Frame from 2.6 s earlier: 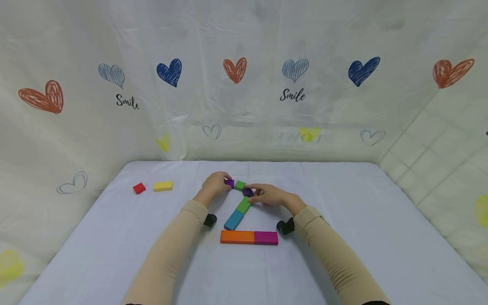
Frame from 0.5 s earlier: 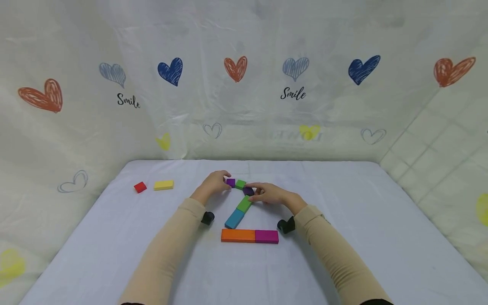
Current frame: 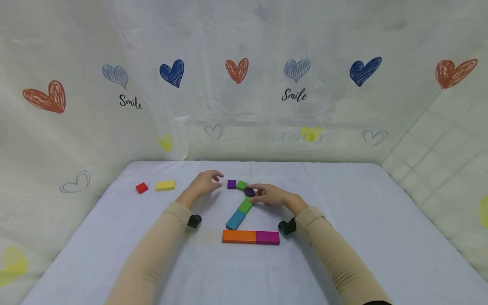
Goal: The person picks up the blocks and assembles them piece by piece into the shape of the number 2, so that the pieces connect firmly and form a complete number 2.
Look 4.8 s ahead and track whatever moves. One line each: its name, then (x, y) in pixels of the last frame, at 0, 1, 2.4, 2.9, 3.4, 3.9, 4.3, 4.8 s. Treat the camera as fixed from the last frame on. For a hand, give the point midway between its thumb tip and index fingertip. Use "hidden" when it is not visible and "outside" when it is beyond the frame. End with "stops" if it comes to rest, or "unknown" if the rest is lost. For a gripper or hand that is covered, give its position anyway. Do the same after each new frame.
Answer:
yellow rectangular block: (165, 186) (165, 186) (166, 186) (167, 185) (172, 185) (183, 184) (187, 183) (192, 181)
left hand: (228, 181) (202, 174) (172, 185) (172, 186) (178, 185) (189, 183) (193, 182) (199, 182)

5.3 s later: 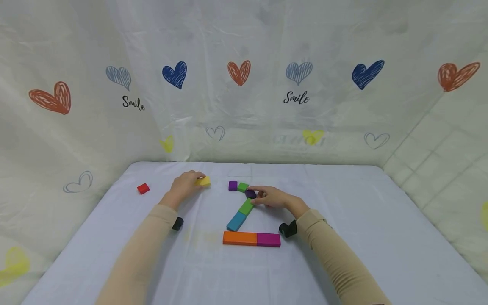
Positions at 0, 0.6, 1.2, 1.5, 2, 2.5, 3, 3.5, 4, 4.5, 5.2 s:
yellow rectangular block: (203, 181) (211, 182) (216, 184) stops
left hand: (209, 183) (218, 182) (223, 185) (223, 185) (226, 186) (226, 187) (227, 188) (227, 188) (227, 188) (225, 185) (217, 179)

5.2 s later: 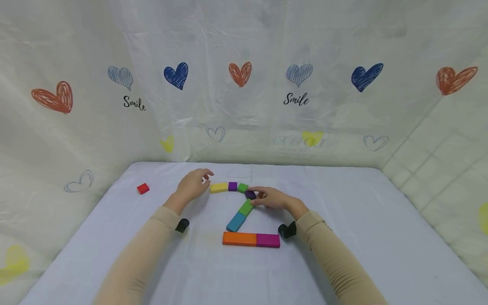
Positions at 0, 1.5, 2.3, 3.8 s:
left hand: (217, 179) (159, 176) (148, 187) (150, 187)

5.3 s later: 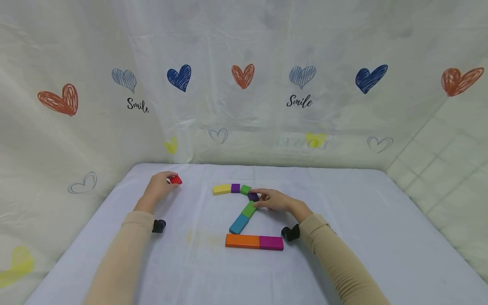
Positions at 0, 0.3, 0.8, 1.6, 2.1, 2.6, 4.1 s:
small red block: (175, 180) (182, 179) (195, 181) (203, 184) (206, 189) stops
left hand: (183, 181) (190, 180) (203, 182) (211, 185) (214, 191) stops

